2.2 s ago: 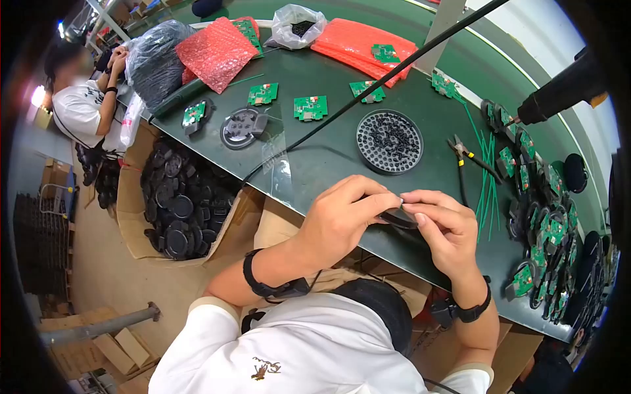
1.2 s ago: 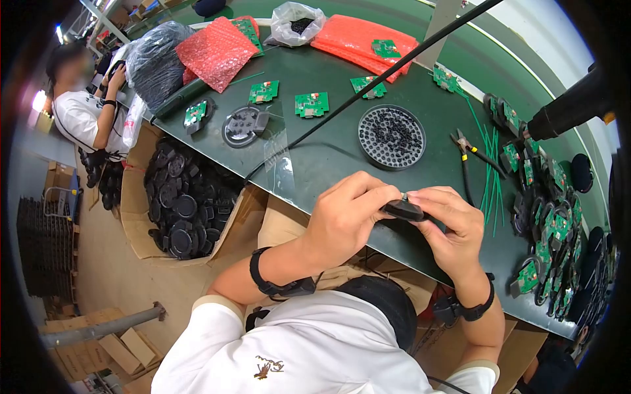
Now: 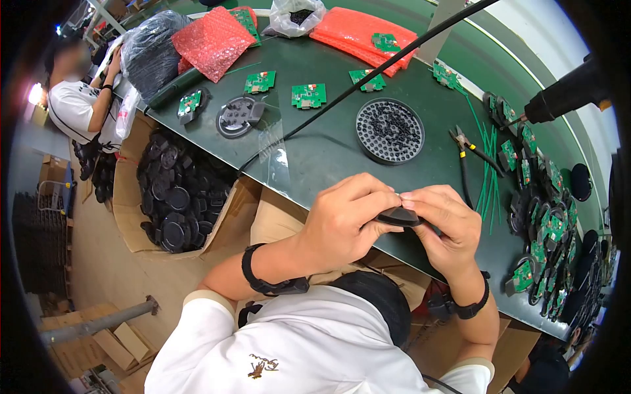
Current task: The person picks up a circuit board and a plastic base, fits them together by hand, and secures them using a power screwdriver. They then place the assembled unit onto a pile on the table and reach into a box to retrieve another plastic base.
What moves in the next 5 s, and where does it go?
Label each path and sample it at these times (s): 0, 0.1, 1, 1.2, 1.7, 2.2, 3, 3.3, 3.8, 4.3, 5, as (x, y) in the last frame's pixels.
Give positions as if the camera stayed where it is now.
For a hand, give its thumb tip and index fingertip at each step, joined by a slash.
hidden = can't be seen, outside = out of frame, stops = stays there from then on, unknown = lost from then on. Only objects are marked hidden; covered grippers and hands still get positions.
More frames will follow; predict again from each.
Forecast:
round black plastic base: (398, 216) (399, 216) (402, 215) (402, 203) (390, 195) (395, 205) (406, 213) (402, 205) stops
green circuit board: hidden hidden (403, 198) (406, 192) (393, 201) (396, 214) (411, 212) (410, 208) (407, 202) (405, 195) (405, 195)
left hand: (396, 223)/(396, 198) (397, 222)/(395, 198) (392, 213)/(390, 196) (386, 212)/(391, 156) (380, 200)/(388, 165) (389, 203)/(395, 186) (383, 218)/(416, 191) (382, 214)/(389, 191) (387, 216)/(396, 192) (389, 214)/(397, 192) (392, 213)/(394, 191)
right hand: (409, 222)/(406, 201) (409, 223)/(404, 203) (412, 221)/(412, 206) (416, 219)/(418, 211) (418, 207)/(420, 183) (411, 207)/(412, 199) (427, 198)/(422, 192) (414, 211)/(416, 190) (408, 212)/(412, 198) stops

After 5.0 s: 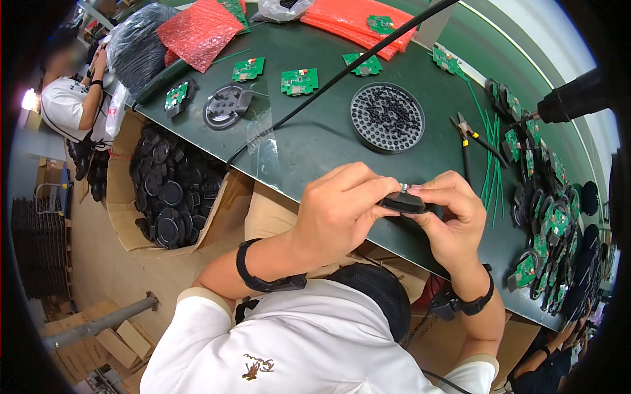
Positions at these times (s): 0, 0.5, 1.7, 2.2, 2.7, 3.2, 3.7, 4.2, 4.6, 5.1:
round black plastic base: (402, 203) (403, 207) (385, 204) (388, 203) (391, 202) (393, 202) (393, 201) (391, 208) stops
green circuit board: (405, 188) hidden (389, 206) stops
left hand: (391, 207)/(393, 184) (399, 223)/(403, 188) (373, 244)/(387, 218) (376, 254)/(384, 211) (380, 252)/(387, 208) (377, 247)/(385, 200) (376, 246)/(384, 200) (385, 125)/(385, 119) (389, 114)/(385, 109) (388, 133)/(388, 127)
right hand: (405, 208)/(413, 193) (404, 211)/(409, 195) (407, 211)/(410, 194) (398, 208)/(400, 188) (402, 205)/(406, 187) (407, 202)/(407, 184) (405, 202)/(405, 185) (535, 142)/(551, 131) unknown

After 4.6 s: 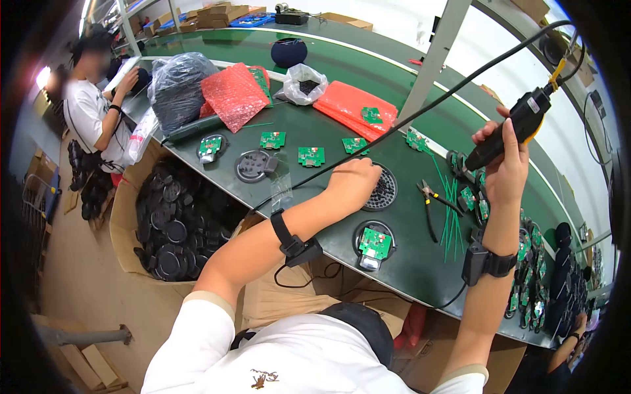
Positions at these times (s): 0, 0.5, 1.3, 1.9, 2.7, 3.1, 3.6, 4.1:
black and orange power screwdriver: (513, 128) (508, 155) (481, 180) (452, 174) (449, 178) (449, 179) (439, 184) (427, 185)
left hand: (372, 183)/(370, 180) (372, 194)/(373, 190) (372, 224)/(375, 219) (370, 227)/(377, 216) (371, 229)/(375, 221) (376, 234)/(378, 223) (371, 275)/(371, 243) (371, 273)/(371, 244)
right hand: (504, 123)/(499, 107) (519, 146)/(499, 116) (471, 192)/(456, 168) (426, 172)/(424, 156) (427, 176)/(422, 157) (425, 173)/(425, 147) (405, 178)/(413, 169) (392, 181)/(401, 174)

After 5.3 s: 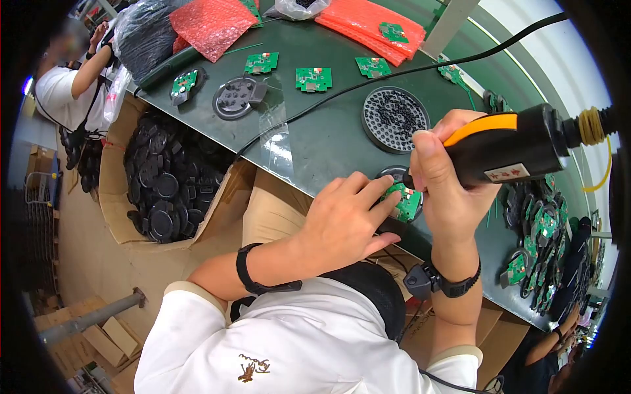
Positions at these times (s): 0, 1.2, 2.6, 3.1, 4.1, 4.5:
round black plastic base: (399, 195) (418, 213) (415, 230) (415, 234) (416, 236) (419, 243)
green circuit board: (403, 201) hidden (421, 219) (423, 223) (421, 230) (423, 241)
left hand: (389, 240)/(395, 201) (411, 226)/(416, 200) (396, 241)/(409, 214) (397, 243)/(412, 215) (390, 243)/(413, 221) (386, 246)/(420, 244)
right hand: (412, 135)/(438, 126) (416, 217)/(425, 192) (419, 229)/(418, 201) (418, 228)/(418, 202) (421, 226)/(425, 206) (425, 239)/(435, 225)

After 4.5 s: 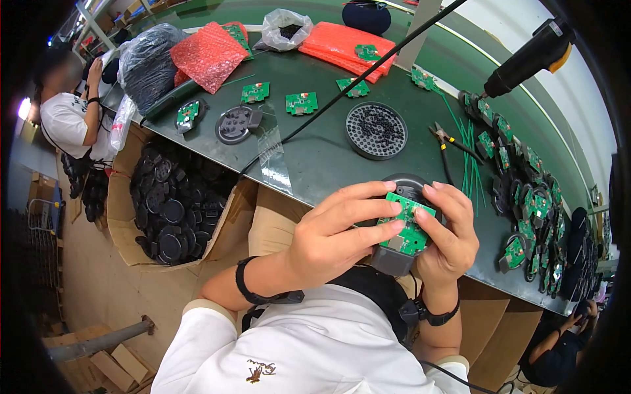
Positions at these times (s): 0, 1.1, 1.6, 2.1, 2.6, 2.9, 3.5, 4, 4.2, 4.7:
round black plastic base: (402, 227) (389, 228) (388, 231) (390, 235) (393, 239) (393, 239) (391, 238) (390, 238) (388, 221) (385, 214)
left hand: (374, 234)/(399, 223) (383, 240)/(390, 213) (382, 242)/(391, 216) (381, 244)/(389, 218) (384, 244)/(392, 222) (383, 247)/(392, 223) (379, 245)/(390, 220) (380, 246)/(388, 220) (378, 238)/(386, 202) (378, 220)/(382, 181)
right hand: (409, 225)/(410, 206) (386, 228)/(391, 204) (386, 232)/(392, 207) (388, 232)/(392, 208) (392, 231)/(396, 209) (391, 230)/(395, 208) (390, 231)/(393, 211) (389, 230)/(391, 210) (386, 238)/(391, 218) (387, 236)/(389, 209)

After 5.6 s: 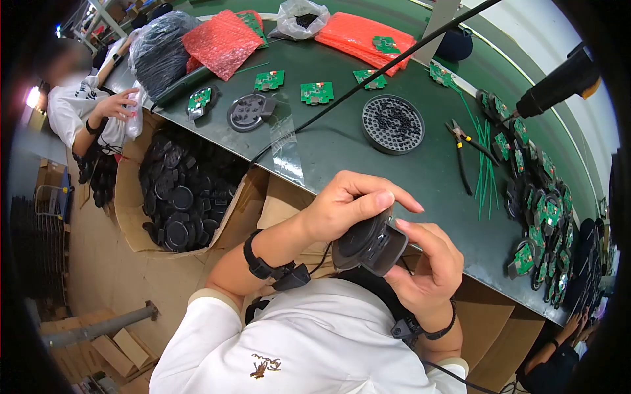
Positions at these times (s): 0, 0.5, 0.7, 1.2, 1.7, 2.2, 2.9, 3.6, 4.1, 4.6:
round black plastic base: (367, 243) (364, 244) (365, 245) (359, 251) (358, 253) (357, 252) (355, 256) stops
left hand: (391, 196)/(409, 210) (392, 200)/(412, 210) (395, 200)/(413, 209) (400, 216)/(410, 223) (401, 222)/(406, 237) (401, 226)/(406, 240) (398, 234)/(402, 241) (397, 235)/(399, 247) (396, 237)/(399, 246) unknown
right hand: (365, 267)/(397, 219) (365, 269)/(396, 225) (365, 270)/(396, 226) (382, 272)/(393, 254) (371, 276)/(388, 259) (370, 276)/(387, 262) (369, 281)/(395, 267) stops

